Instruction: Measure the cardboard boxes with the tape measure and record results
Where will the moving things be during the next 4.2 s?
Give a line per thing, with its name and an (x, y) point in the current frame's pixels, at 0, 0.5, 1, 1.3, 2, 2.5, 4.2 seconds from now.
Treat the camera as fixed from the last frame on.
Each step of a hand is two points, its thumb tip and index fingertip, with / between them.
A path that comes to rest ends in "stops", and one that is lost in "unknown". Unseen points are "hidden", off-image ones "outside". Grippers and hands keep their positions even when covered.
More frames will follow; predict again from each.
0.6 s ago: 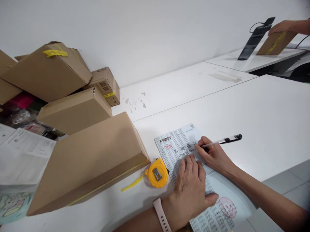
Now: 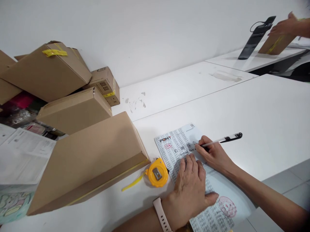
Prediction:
black and white pen: (221, 140) (221, 140) (221, 140) (222, 140) (200, 157) (202, 164) hidden
yellow tape measure: (157, 173) (157, 173) (157, 173) (157, 173) (159, 172) (162, 204) (28, 173)
left hand: (219, 193)/(199, 161) (219, 194)/(199, 161) (218, 193)/(199, 161) (219, 193)/(199, 161) (162, 185)/(159, 165) outside/(149, 178) (1, 174)/(23, 169)
right hand: (194, 145)/(201, 151) (195, 145)/(202, 150) (195, 144)/(202, 150) (195, 143)/(202, 149) (201, 142)/(191, 135) (174, 176)/(171, 189) (120, 125)/(132, 134)

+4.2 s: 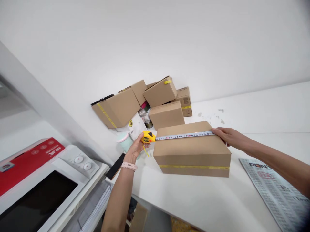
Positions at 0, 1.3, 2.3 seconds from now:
yellow tape measure: (148, 137) (198, 170) (157, 180)
left hand: (145, 132)/(149, 134) (198, 161)/(202, 155) (157, 179)/(154, 164)
right hand: (210, 128)/(216, 139) (187, 123)/(186, 128) (234, 145)/(220, 141)

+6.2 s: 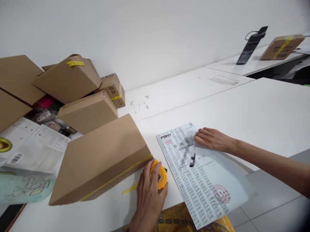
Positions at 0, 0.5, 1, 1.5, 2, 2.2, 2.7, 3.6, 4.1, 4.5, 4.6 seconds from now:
black and white pen: (194, 152) (218, 137) (217, 138) (216, 138) (216, 137) (216, 138) (215, 136) stops
left hand: (157, 180)/(160, 163) (196, 178)/(194, 162) (205, 171)/(196, 155) stops
right hand: (196, 138)/(197, 142) (191, 141)/(195, 146) stops

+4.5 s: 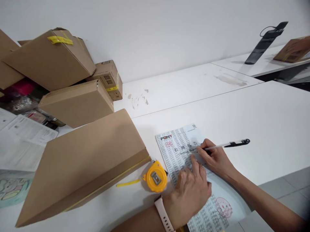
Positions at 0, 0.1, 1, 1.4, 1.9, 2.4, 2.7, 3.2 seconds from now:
black and white pen: (226, 145) (225, 145) (226, 144) (226, 144) (219, 162) (202, 171) stops
yellow tape measure: (156, 177) (156, 177) (156, 177) (156, 177) (156, 177) (157, 177) (157, 226) outside
left hand: (209, 181)/(198, 161) (209, 181)/(198, 161) (209, 182)/(197, 162) (209, 181)/(198, 162) (199, 182)/(197, 168) (160, 186)/(156, 168) outside/(151, 197) unknown
right hand: (196, 147)/(202, 153) (196, 147)/(202, 153) (197, 147)/(204, 153) (197, 147)/(204, 153) (203, 145)/(196, 141) (208, 152)/(198, 146) (197, 191)/(172, 188) (167, 219)/(159, 193)

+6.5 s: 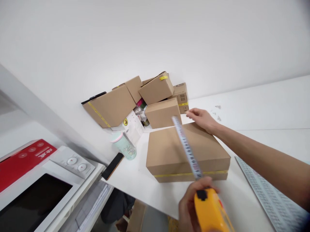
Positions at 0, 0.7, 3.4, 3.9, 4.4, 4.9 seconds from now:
yellow tape measure: (212, 211) (142, 171) outside outside (255, 182) (239, 159)
flat cardboard box with yellow tape stripe: (187, 153) (197, 156) (167, 151) stops
left hand: (209, 216)/(204, 184) (137, 176)/(142, 153) unknown
right hand: (188, 115)/(189, 118) (211, 123)/(211, 126) outside outside/(307, 187) outside outside

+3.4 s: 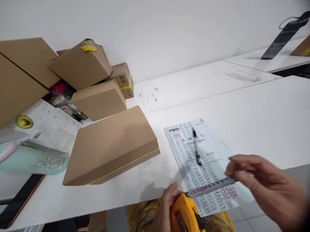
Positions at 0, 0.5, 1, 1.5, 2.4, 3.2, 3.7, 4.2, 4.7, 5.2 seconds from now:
black and white pen: (197, 146) (197, 146) (245, 128) (227, 119) (217, 116) stops
yellow tape measure: (186, 215) (178, 186) (175, 142) (167, 130) stops
right hand: (234, 170)/(226, 159) (205, 136)/(193, 136) (211, 131)/(213, 135) (200, 123)/(201, 125) (195, 122)/(200, 126) stops

